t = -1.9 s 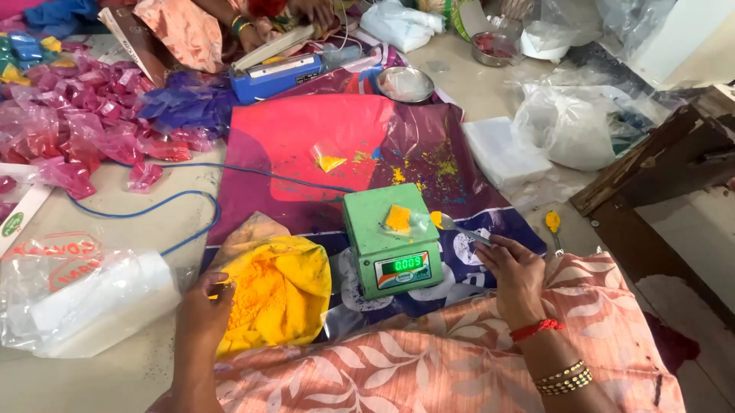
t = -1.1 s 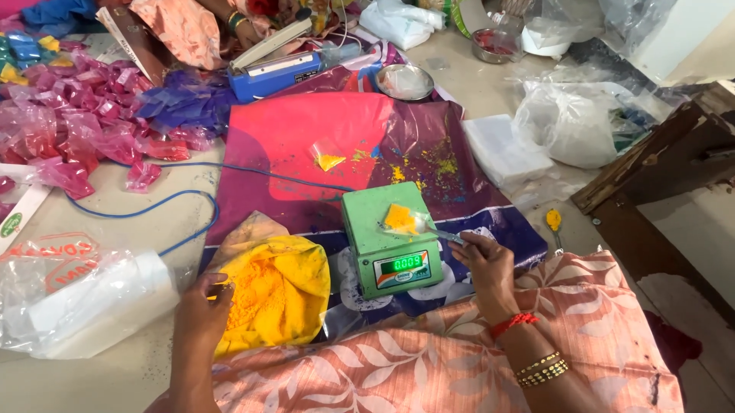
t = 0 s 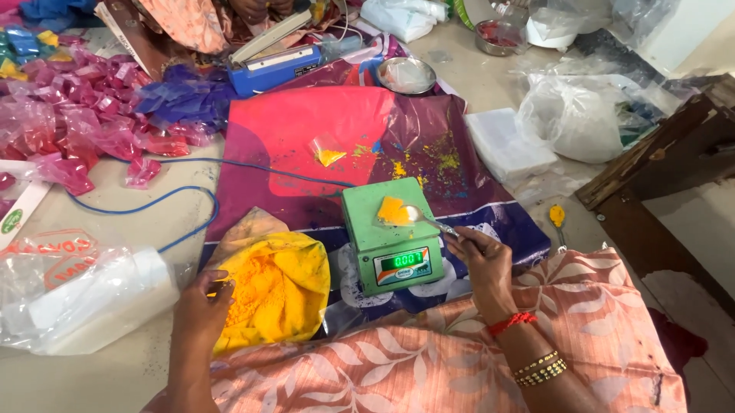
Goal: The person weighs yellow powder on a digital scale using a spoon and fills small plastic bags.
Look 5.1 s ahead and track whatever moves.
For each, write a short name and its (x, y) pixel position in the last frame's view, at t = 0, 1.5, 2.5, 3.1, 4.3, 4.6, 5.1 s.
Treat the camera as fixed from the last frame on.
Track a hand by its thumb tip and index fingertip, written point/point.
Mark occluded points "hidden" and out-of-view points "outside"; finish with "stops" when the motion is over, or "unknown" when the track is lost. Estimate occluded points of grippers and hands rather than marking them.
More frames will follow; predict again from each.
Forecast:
metal spoon: (433, 223) (422, 232) (407, 256) (307, 294) stops
small plastic bag of yellow powder: (395, 212) (395, 212) (395, 212) (395, 212) (371, 184) (323, 151) (334, 152)
left hand: (231, 285)/(225, 275) (233, 284)/(228, 275) (233, 282)/(228, 271) (234, 283)/(230, 273) (242, 284)/(236, 272) (246, 282)/(240, 269) (255, 279)/(247, 269)
right hand: (462, 239)/(454, 232) (452, 244)/(444, 239) (459, 270)/(448, 264) (355, 302)/(344, 279) (379, 178)/(379, 179) (337, 136)/(339, 136) (301, 160)/(297, 155)

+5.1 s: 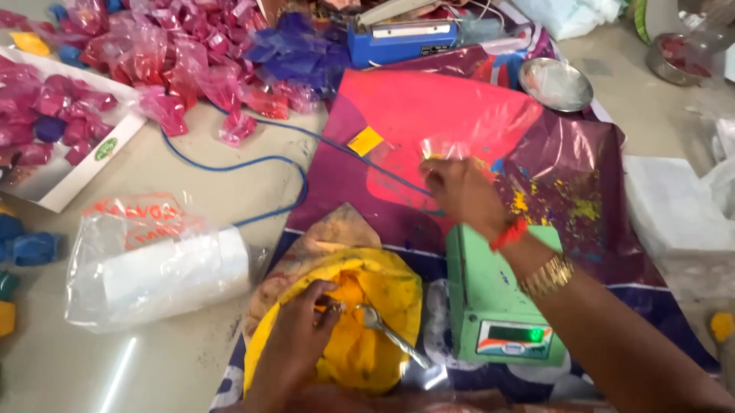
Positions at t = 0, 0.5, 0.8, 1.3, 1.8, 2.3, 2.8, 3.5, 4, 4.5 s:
metal spoon: (392, 335) (392, 335) (383, 333) (408, 350) stops
small clear plastic bag: (426, 377) (426, 377) (436, 359) (465, 346) (469, 338) (473, 336) (466, 328) (460, 325) (473, 334) (466, 335)
left hand: (340, 308)/(332, 289) (349, 316)/(338, 297) (358, 318)/(349, 297) (436, 341)/(435, 342) (433, 335)/(409, 309) (476, 378)/(480, 338) (454, 347)/(450, 341) (448, 349)/(445, 341) (488, 409)/(493, 344) (485, 411)/(484, 342)
right hand: (426, 179)/(422, 171) (432, 379)/(424, 332) (452, 369)/(449, 358) (498, 371)/(487, 356) (487, 357)/(481, 358) (482, 358)/(488, 365) (476, 361)/(482, 366) (486, 409)/(474, 365) outside/(483, 395) outside

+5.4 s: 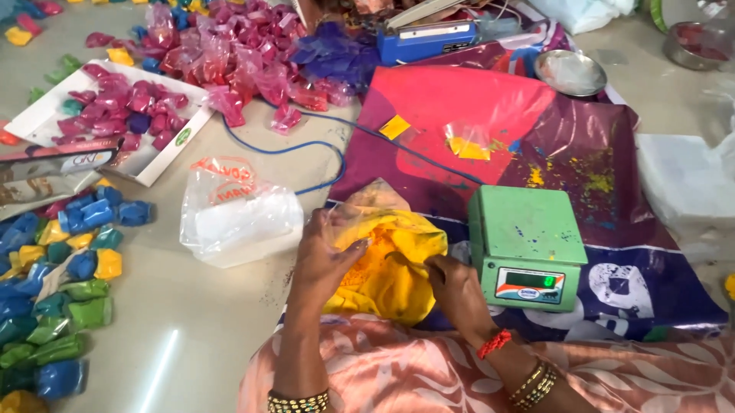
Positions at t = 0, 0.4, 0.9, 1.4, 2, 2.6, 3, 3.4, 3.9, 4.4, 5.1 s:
metal spoon: (411, 260) (401, 255) (389, 248) (395, 261) (409, 242) (416, 223) (385, 231) (410, 220) (385, 251) (397, 246) (403, 215)
small clear plastic bag: (348, 226) (344, 227) (349, 227) (354, 226) (357, 231) (372, 239) (371, 238) (359, 234) (353, 234) (352, 233) (367, 241)
left hand: (364, 243)/(340, 215) (364, 243)/(340, 213) (368, 246)/(340, 214) (369, 246)/(341, 211) (362, 253)/(340, 224) (378, 264)/(356, 225) (388, 260)/(363, 212) (372, 251)/(344, 214) (368, 247)/(339, 220) (365, 249)/(337, 221) (374, 261)/(353, 225)
right hand: (430, 271)/(427, 262) (391, 287)/(377, 271) (407, 253)/(403, 244) (405, 261)/(399, 258) (442, 243)/(433, 242) (451, 213)/(440, 213) (410, 229)/(399, 222) (441, 221)/(433, 213) (401, 248)/(397, 243) (426, 243)/(419, 239) (434, 203)/(427, 201)

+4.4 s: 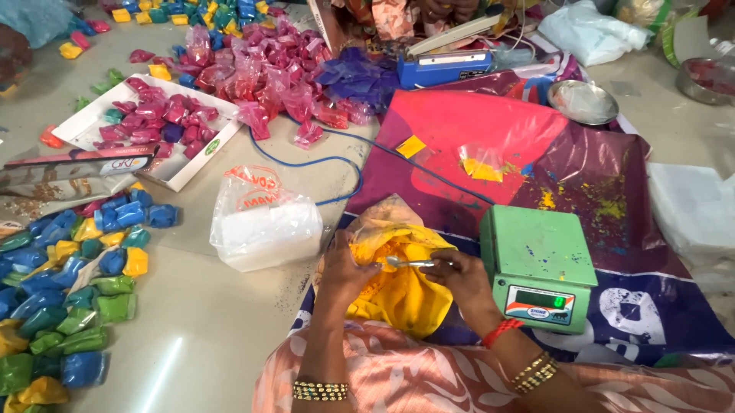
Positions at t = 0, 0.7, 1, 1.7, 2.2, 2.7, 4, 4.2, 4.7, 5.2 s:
metal spoon: (410, 264) (419, 234) (406, 231) (393, 234) (409, 262) hidden (422, 270) (415, 266) (398, 261) (397, 257)
small clear plastic bag: (366, 249) (381, 257) (383, 258) (380, 254) (380, 249) (395, 248) (551, 230) stops
left hand: (379, 265)/(353, 237) (387, 277)/(368, 241) (386, 278)/(368, 239) (390, 273)/(369, 240) (399, 270)/(382, 234) (406, 269)/(377, 229) (424, 277)/(424, 273) (412, 274)/(412, 270) (388, 267)/(377, 267) (382, 272)/(374, 265)
right hand: (437, 262)/(431, 259) (449, 223)/(442, 221) (431, 221)/(422, 216) (416, 236)/(404, 225) (434, 261)/(430, 253) (399, 254)/(401, 236) (559, 237)/(553, 233) (540, 272)/(541, 259) (483, 375)/(474, 363) (480, 374)/(469, 366)

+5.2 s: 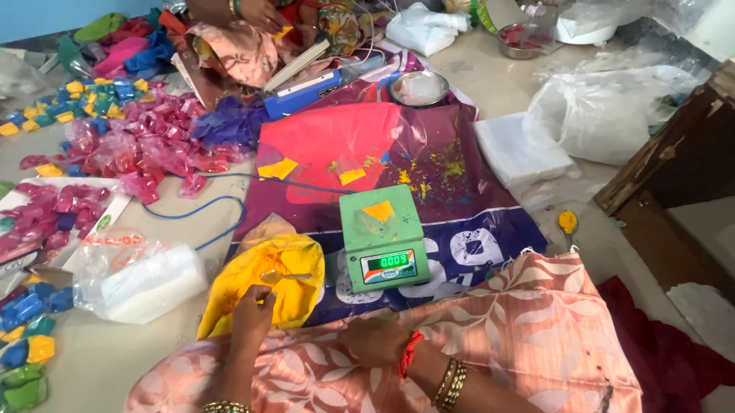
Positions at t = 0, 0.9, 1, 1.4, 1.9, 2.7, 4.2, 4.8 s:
metal spoon: (286, 276) (292, 276) (292, 276) (276, 262) (279, 276) (281, 265) (409, 241) (421, 233)
left hand: (274, 294)/(267, 291) (226, 277)/(226, 271) (225, 276)/(225, 270) (219, 271)/(220, 266) (220, 276)/(222, 268) (223, 275)/(222, 269) (236, 280)/(233, 274) (238, 283)/(235, 277)
right hand: (353, 355)/(346, 350) (312, 277)/(317, 268) (311, 278)/(316, 270) (288, 263)/(287, 258) (297, 269)/(296, 267) (294, 265)/(290, 258) (447, 255)/(439, 251) (451, 240)/(445, 237)

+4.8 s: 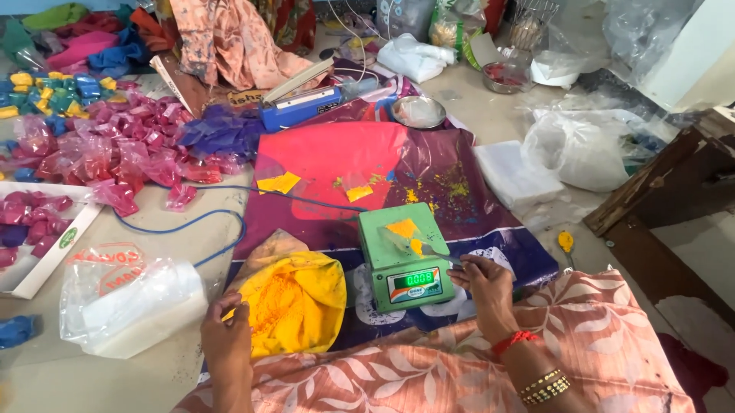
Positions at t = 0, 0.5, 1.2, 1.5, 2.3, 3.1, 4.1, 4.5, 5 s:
metal spoon: (436, 255) (429, 247) (428, 247) (424, 245) (425, 238) (421, 259) (307, 314) stops
left hand: (245, 306)/(241, 299) (246, 307)/(242, 299) (246, 305)/(242, 298) (246, 305)/(242, 298) (248, 308)/(245, 299) (251, 305)/(249, 296) (262, 316)/(250, 306) (269, 317)/(260, 307) (272, 318)/(264, 310)
right hand: (468, 262)/(460, 259) (448, 255)/(443, 248) (446, 258)/(442, 251) (442, 255)/(436, 249) (444, 253)/(439, 243) (458, 274)/(452, 270) (351, 339)/(347, 324) (377, 336)/(371, 327) (392, 319)/(384, 313)

